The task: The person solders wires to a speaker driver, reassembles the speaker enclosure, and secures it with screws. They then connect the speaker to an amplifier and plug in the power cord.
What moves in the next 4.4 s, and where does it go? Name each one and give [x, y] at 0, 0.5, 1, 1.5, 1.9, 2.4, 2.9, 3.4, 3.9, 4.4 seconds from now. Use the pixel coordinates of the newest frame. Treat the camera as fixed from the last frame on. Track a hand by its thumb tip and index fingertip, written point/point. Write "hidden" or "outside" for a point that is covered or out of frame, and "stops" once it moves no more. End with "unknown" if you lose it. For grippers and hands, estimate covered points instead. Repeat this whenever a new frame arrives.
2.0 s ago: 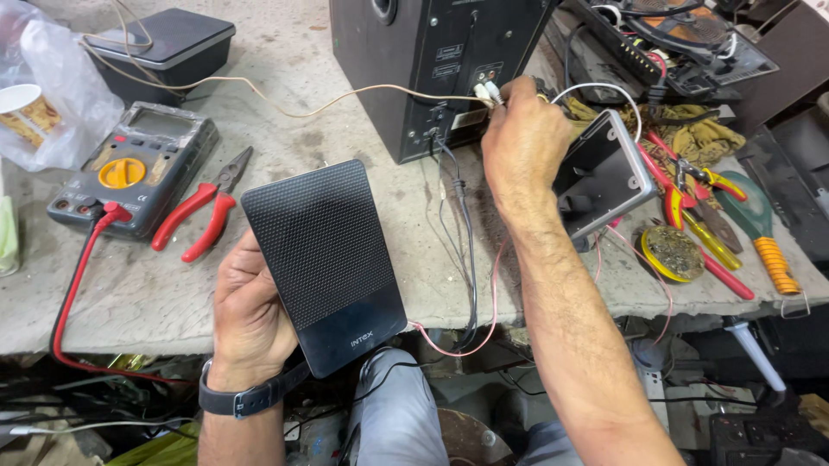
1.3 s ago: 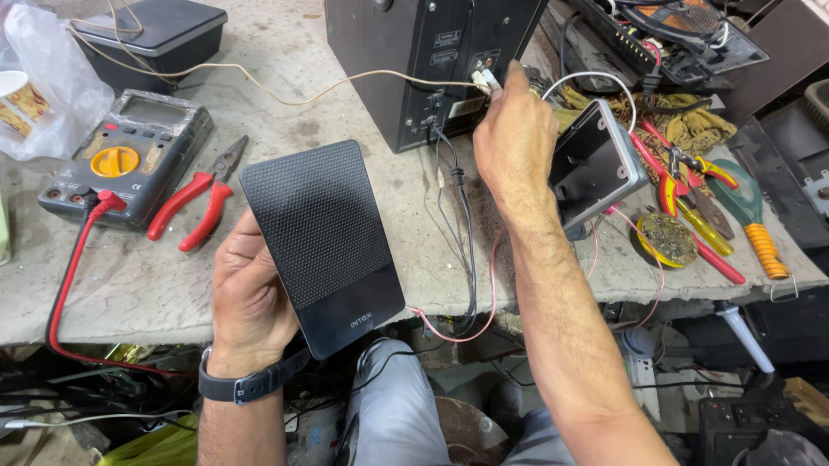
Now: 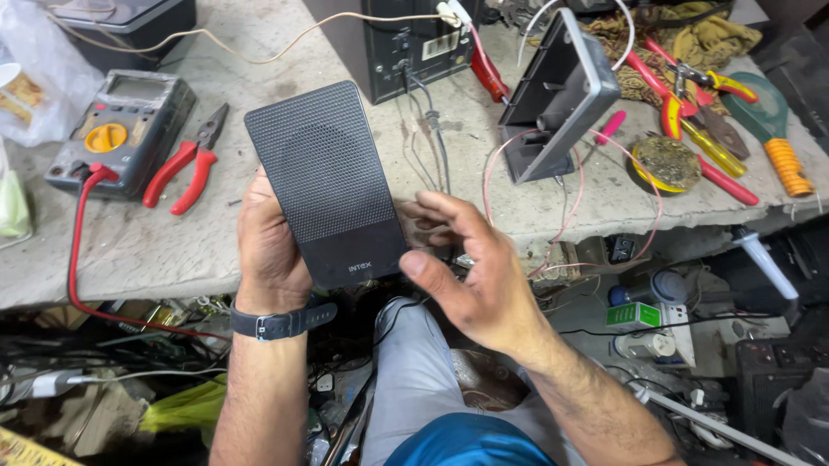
black Intex speaker front panel with driver: [324, 185] [380, 183] [229, 180] [236, 152] [284, 168] [271, 171] [246, 170] [252, 161] [329, 152] [276, 131]
black speaker rear housing with silver rim: [557, 97] [557, 97] [557, 97] [548, 98] [387, 171] [345, 166] [328, 153] [354, 121] [426, 123] [382, 102]
thin pink speaker wire: [488, 181] [488, 181] [488, 181] [442, 219] [474, 261] [436, 280] [465, 145] [508, 117] [474, 94] [411, 129]
left hand: [307, 181]/[307, 140] [307, 140]/[333, 124] [295, 220]/[243, 156] [303, 211]/[231, 84] [327, 219]/[279, 91] [309, 202]/[270, 99] [271, 163]/[234, 89] [273, 137]/[222, 104] [355, 136]/[330, 119] [289, 104]/[247, 76]
right hand: [407, 260]/[421, 194] [423, 213]/[423, 184] [534, 160]/[613, 86] [529, 169]/[546, 29] [376, 237]/[365, 85] [334, 224]/[333, 82] [549, 140]/[545, 130] [628, 98]/[633, 84] [424, 182]/[423, 176] [427, 124]/[419, 104]

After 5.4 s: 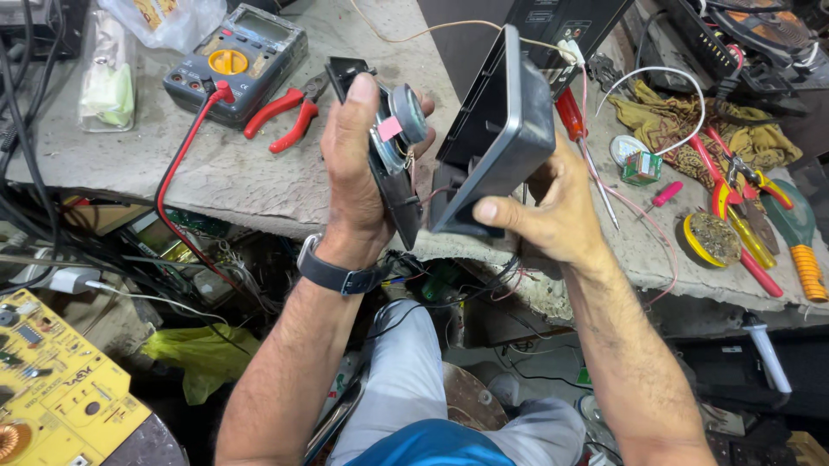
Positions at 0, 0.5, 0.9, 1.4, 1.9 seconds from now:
black Intex speaker front panel with driver: [382, 145] [426, 144] [422, 129] [431, 128] [445, 132]
black speaker rear housing with silver rim: [499, 136] [475, 140] [455, 147] [466, 127] [467, 110]
left hand: [362, 90]/[398, 92] [441, 131]/[420, 76] [440, 137]/[424, 56] [483, 179]/[417, 47] [509, 184]/[398, 60]
right hand: [478, 212]/[493, 132] [471, 190]/[472, 125] [450, 196]/[448, 137] [448, 203]/[444, 152] [466, 201]/[472, 122]

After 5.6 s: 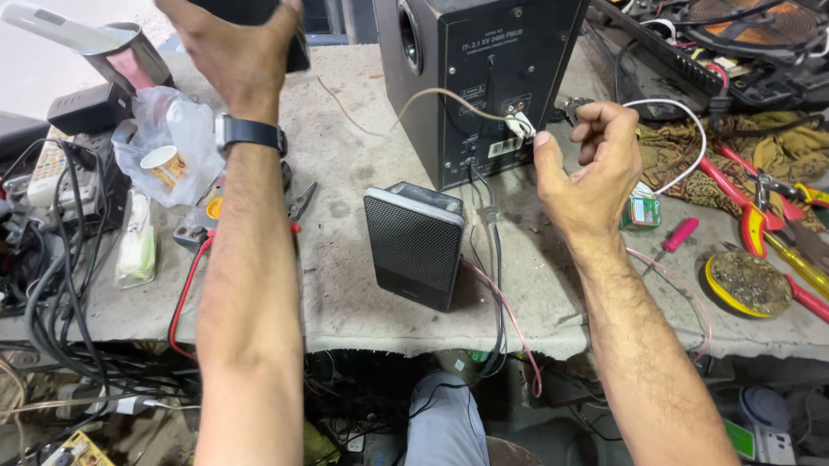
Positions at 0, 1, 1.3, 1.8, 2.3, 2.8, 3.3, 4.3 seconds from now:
black Intex speaker front panel with driver: [412, 250] [412, 250] [397, 252] [371, 320] hidden hidden hidden hidden
black speaker rear housing with silver rim: [425, 201] [425, 201] [414, 204] [393, 287] [390, 288] [438, 263] [445, 244] [424, 250]
second small black speaker: [253, 26] [285, 153] stops
left hand: outside [260, 72]/[227, 81] [405, 321]/[383, 229] [418, 356]/[382, 283] [401, 364]/[351, 283] [416, 357]/[361, 288] [444, 334]/[357, 289] [370, 341]/[340, 295]
right hand: [543, 137]/[582, 119] [616, 179]/[608, 169] [591, 272]/[587, 275] [457, 363]/[464, 313] [438, 360]/[433, 323] [538, 258]/[538, 249] [458, 335]/[454, 329] [393, 378]/[400, 367]

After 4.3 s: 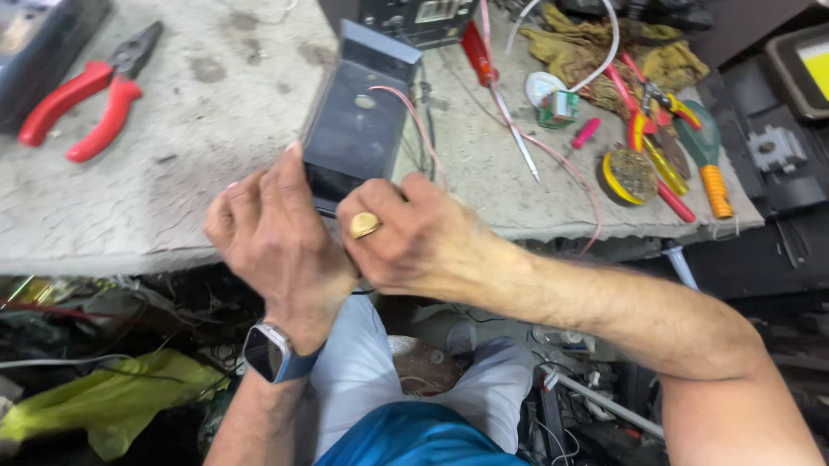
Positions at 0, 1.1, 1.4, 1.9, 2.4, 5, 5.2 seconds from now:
black speaker rear housing with silver rim: [359, 123] [361, 130] [364, 124] [371, 119] [368, 112] [379, 107] [379, 107]
red-handled screwdriver: [492, 85] [490, 93] [510, 57] [586, 30] [466, 79] [458, 74] [442, 75]
left hand: [325, 207]/[290, 147] [376, 229]/[371, 163] [370, 218]/[369, 158] [379, 209]/[379, 147] [373, 208]/[375, 143] [403, 168]/[399, 166] [401, 166]/[394, 166]
right hand: [363, 239]/[372, 226] [501, 73]/[519, 72] [503, 53]/[508, 73] [559, 63]/[577, 27] [424, 99]/[442, 58] [458, 11]/outside [465, 50]/outside

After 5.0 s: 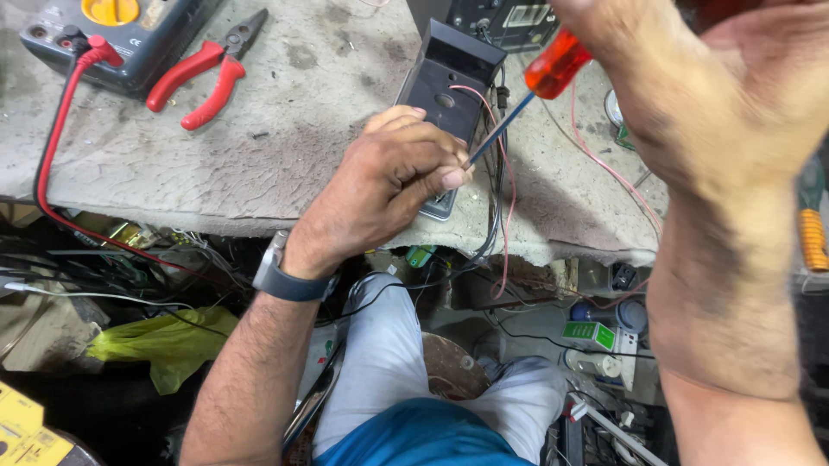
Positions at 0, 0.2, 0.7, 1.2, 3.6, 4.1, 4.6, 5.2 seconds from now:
red-handled screwdriver: [535, 93] [518, 92] [512, 109] [489, 100] [499, 96] [507, 106] [491, 98] [509, 104]
left hand: [461, 180]/[457, 177] [459, 178]/[452, 176] [452, 183]/[453, 170] [437, 178]/[444, 173] [452, 182]/[450, 179] [448, 184]/[455, 180] stops
right hand: [551, 34]/outside [551, 74]/[566, 1] [553, 16]/outside [547, 15]/outside [548, 41]/[568, 38] [589, 105]/[625, 75] [510, 9]/[526, 5] [533, 28]/outside

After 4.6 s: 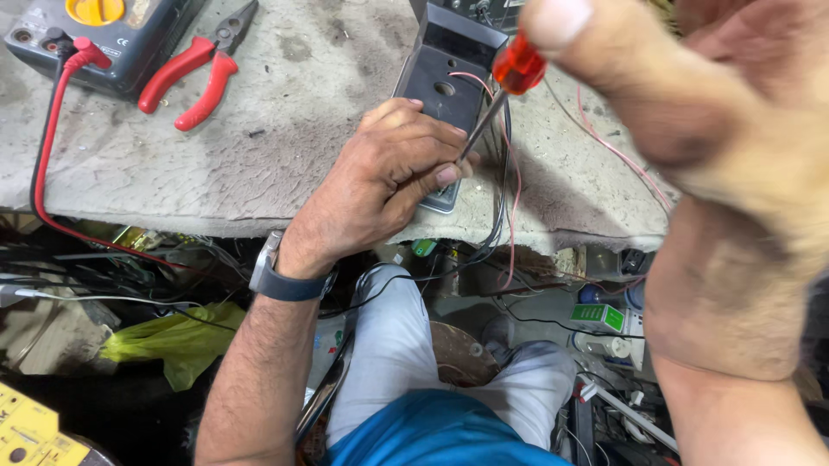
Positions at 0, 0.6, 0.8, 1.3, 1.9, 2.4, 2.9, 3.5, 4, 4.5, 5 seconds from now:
black speaker rear housing with silver rim: [443, 102] [441, 93] [441, 94] [441, 120] stops
red-handled screwdriver: [506, 88] [523, 92] [498, 101] [576, 110] [828, 171] [789, 168] [781, 173] [791, 162] [547, 86] [456, 55] [438, 30]
small dark screw: [255, 132] [255, 132] [255, 132] hidden hidden [383, 171] [383, 177] [384, 173] [392, 165] [381, 165] [368, 176]
left hand: [454, 172]/[459, 164] [454, 172]/[453, 168] [454, 169]/[449, 168] [308, 134]/[311, 103] [239, 144]/[240, 149] [376, 183]/[366, 148] [382, 182]/[370, 142] [382, 182]/[352, 123] [388, 177]/[351, 109] [380, 175]/[350, 109] [365, 172]/[350, 115]
right hand: outside [549, 8]/outside [572, 65]/[570, 7] [659, 97]/[677, 21] outside outside/[822, 120] [823, 152]/[811, 139] outside/[812, 127] [630, 40]/outside outside outside

